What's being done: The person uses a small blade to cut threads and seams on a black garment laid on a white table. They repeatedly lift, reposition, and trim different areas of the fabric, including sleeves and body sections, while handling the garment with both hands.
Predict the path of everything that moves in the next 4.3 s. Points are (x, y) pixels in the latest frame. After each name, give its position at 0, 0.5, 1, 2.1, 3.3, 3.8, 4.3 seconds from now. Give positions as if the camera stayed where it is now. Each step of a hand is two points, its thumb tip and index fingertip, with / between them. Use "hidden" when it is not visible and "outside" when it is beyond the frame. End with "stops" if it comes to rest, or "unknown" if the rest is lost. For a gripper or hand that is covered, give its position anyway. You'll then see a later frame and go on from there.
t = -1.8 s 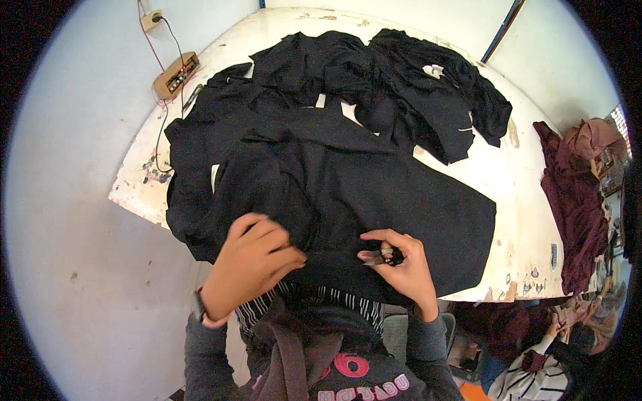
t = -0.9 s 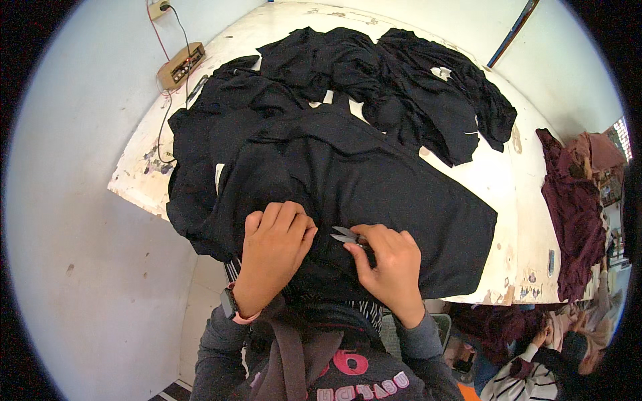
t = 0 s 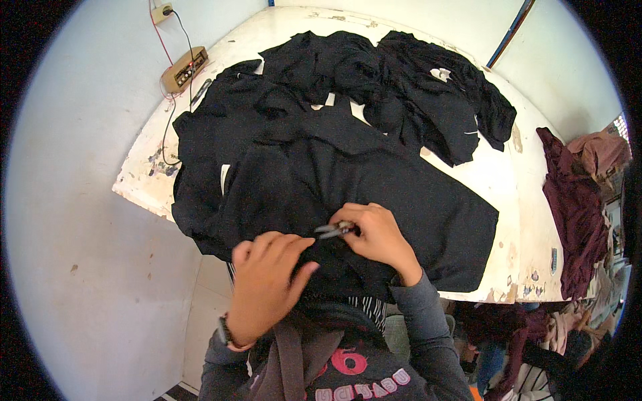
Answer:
black garment: (351, 209) (357, 207) (355, 204) (353, 210) (395, 206) (379, 169) (360, 182)
small thread snips: (336, 231) (365, 216) (353, 234) (373, 271) (579, 271) (507, 221) (374, 160)
left hand: (309, 266)/(302, 244) (321, 239)/(294, 245) (327, 245)/(300, 245) (313, 274)/(316, 271) (243, 221)/(246, 182) (236, 131)/(231, 104) (278, 159)/(283, 146)
right hand: (343, 235)/(335, 222) (359, 231)/(363, 212) (347, 244)/(351, 226) (346, 261)/(347, 250) (576, 242)/(581, 236) (569, 153)/(577, 147) (349, 156)/(342, 143)

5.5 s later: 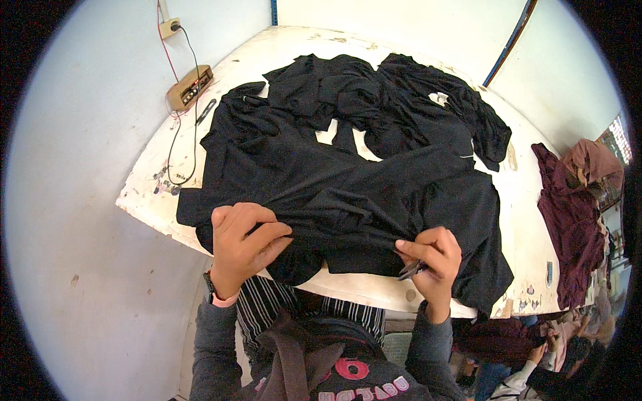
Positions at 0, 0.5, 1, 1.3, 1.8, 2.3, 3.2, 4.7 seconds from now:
black garment: (351, 209) (347, 219) (338, 224) (333, 219) (335, 220) (335, 217) (355, 219) (355, 224)
small thread snips: (412, 269) (403, 285) (339, 293) (322, 283) (306, 281) (296, 282) (392, 288) (361, 285)
left hand: (287, 239)/(283, 233) (270, 264)/(280, 254) (273, 292)/(271, 281) (288, 265)/(281, 253) (274, 280)/(268, 274) (287, 295)/(280, 288) (342, 283)/(337, 280) (328, 322)/(332, 311)
right hand: (401, 255)/(399, 243) (395, 272)/(395, 262) (340, 299)/(341, 278) (325, 293)/(327, 276) (312, 293)/(311, 274) (306, 294)/(305, 277) (370, 285)/(376, 283) (363, 283)/(354, 269)

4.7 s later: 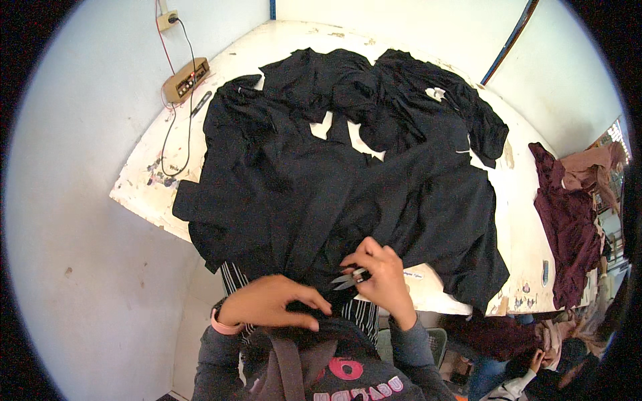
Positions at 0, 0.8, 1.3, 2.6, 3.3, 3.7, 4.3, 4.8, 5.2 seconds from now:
black garment: (346, 216) (348, 217) (365, 185) (332, 210) (312, 208) (314, 208) (328, 201) (337, 199) (331, 198)
small thread snips: (352, 279) (391, 279) hidden (391, 291) (485, 239) (315, 278) (467, 198) (355, 239) (342, 252)
left hand: (318, 316)/(322, 304) (292, 185)/(309, 182) (223, 165)/(228, 144) (167, 231)/(162, 224) (269, 251)/(280, 231) (261, 260)/(273, 242) (211, 231)/(205, 242) (313, 256)/(312, 254) (296, 249)/(301, 229)
right hand: (354, 277)/(345, 262) (357, 278)/(366, 258) (505, 96)/(511, 89) (394, 275)/(390, 271) (479, 233)/(486, 219) (315, 266)/(310, 244) (440, 190)/(444, 193) (325, 237)/(329, 222) (326, 258)/(343, 253)

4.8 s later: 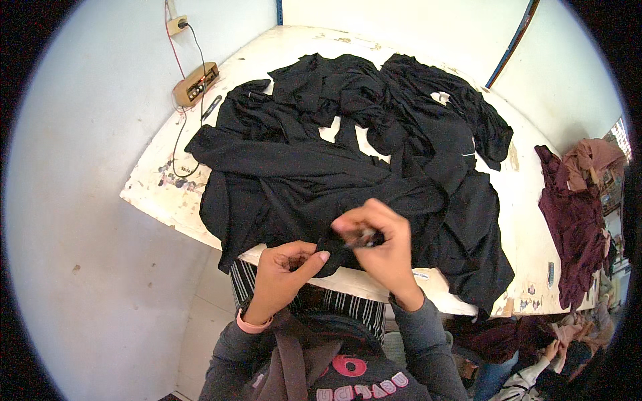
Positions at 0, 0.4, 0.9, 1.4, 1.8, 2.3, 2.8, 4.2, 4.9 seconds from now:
black garment: (346, 200) (341, 199) (340, 197) (341, 198) (340, 196) (359, 188) (295, 214) (322, 181) (317, 185)
small thread snips: (363, 239) (351, 251) (350, 250) (338, 239) (357, 259) (420, 96) (414, 255) (300, 285) (314, 268)
left hand: (323, 256)/(321, 254) (306, 248)/(312, 228) (317, 250)/(315, 236) (317, 251)/(317, 254) (326, 263)/(326, 256) (333, 171)/(291, 107) (63, 208)/(65, 176) (233, 252)/(233, 235) (253, 257)/(236, 233)
right hand: (335, 236)/(338, 222) (336, 256)/(352, 253) (336, 249)/(351, 246) (338, 250)/(348, 236) (353, 254)/(353, 243) (381, 96)/(379, 64) (394, 273)/(395, 230) (305, 282)/(292, 266) (299, 277)/(309, 264)

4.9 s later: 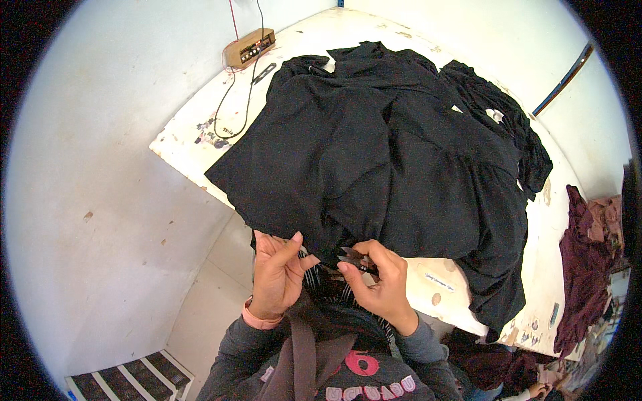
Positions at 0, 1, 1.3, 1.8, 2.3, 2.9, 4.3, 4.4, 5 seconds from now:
black garment: (376, 175) (377, 170) (376, 153) (396, 144) (394, 145) (391, 156) (388, 187) (386, 189) (374, 185)
small thread snips: (356, 260) (402, 231) (505, 225) (550, 222) (534, 231) (510, 242) (434, 284) (407, 286) (379, 284)
left hand: (292, 236)/(277, 206) (250, 208)/(240, 180) (155, 144)/(161, 135) (164, 100)/(166, 106) (240, 120)/(234, 129) (207, 122)/(209, 118) (336, 249)/(338, 253) (335, 253)/(331, 260) (327, 261)/(313, 224)
right hand: (338, 266)/(351, 254) (402, 237)/(413, 217) (504, 241)/(514, 214) (546, 226)/(548, 206) (564, 210)/(567, 198) (488, 238)/(498, 232) (411, 273)/(412, 254) (384, 275)/(383, 253) (354, 277)/(351, 260)

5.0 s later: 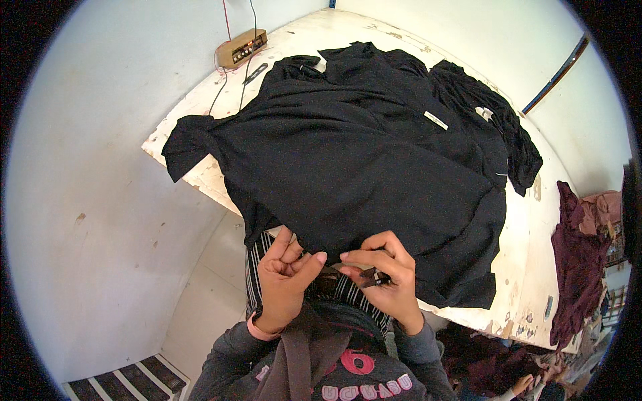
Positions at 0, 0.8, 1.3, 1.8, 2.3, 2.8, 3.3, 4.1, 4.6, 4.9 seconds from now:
black garment: (366, 180) (366, 180) (372, 179) (385, 179) (379, 187) (378, 171) (368, 183) (403, 246) (463, 361) (442, 367)
small thread snips: (374, 278) (345, 258) (392, 252) (415, 266) (350, 273) (469, 196) (484, 190) (510, 315) (473, 252) (433, 200)
left hand: (322, 257)/(307, 220) (327, 260)/(307, 223) (294, 191)/(258, 151) (277, 135)/(252, 107) (328, 220)/(310, 190) (262, 158)/(269, 141) (276, 130)/(270, 106) (466, 275)/(502, 254) (390, 271)/(411, 240) outside
right hand: (349, 271)/(345, 254) (327, 262)/(344, 248) (370, 248)/(391, 232) (394, 255)/(405, 252) (354, 277)/(353, 253) (453, 181)/(453, 177) (470, 177)/(477, 170) (529, 303)/(534, 297) (524, 391)/(529, 387) (518, 350)/(523, 342)

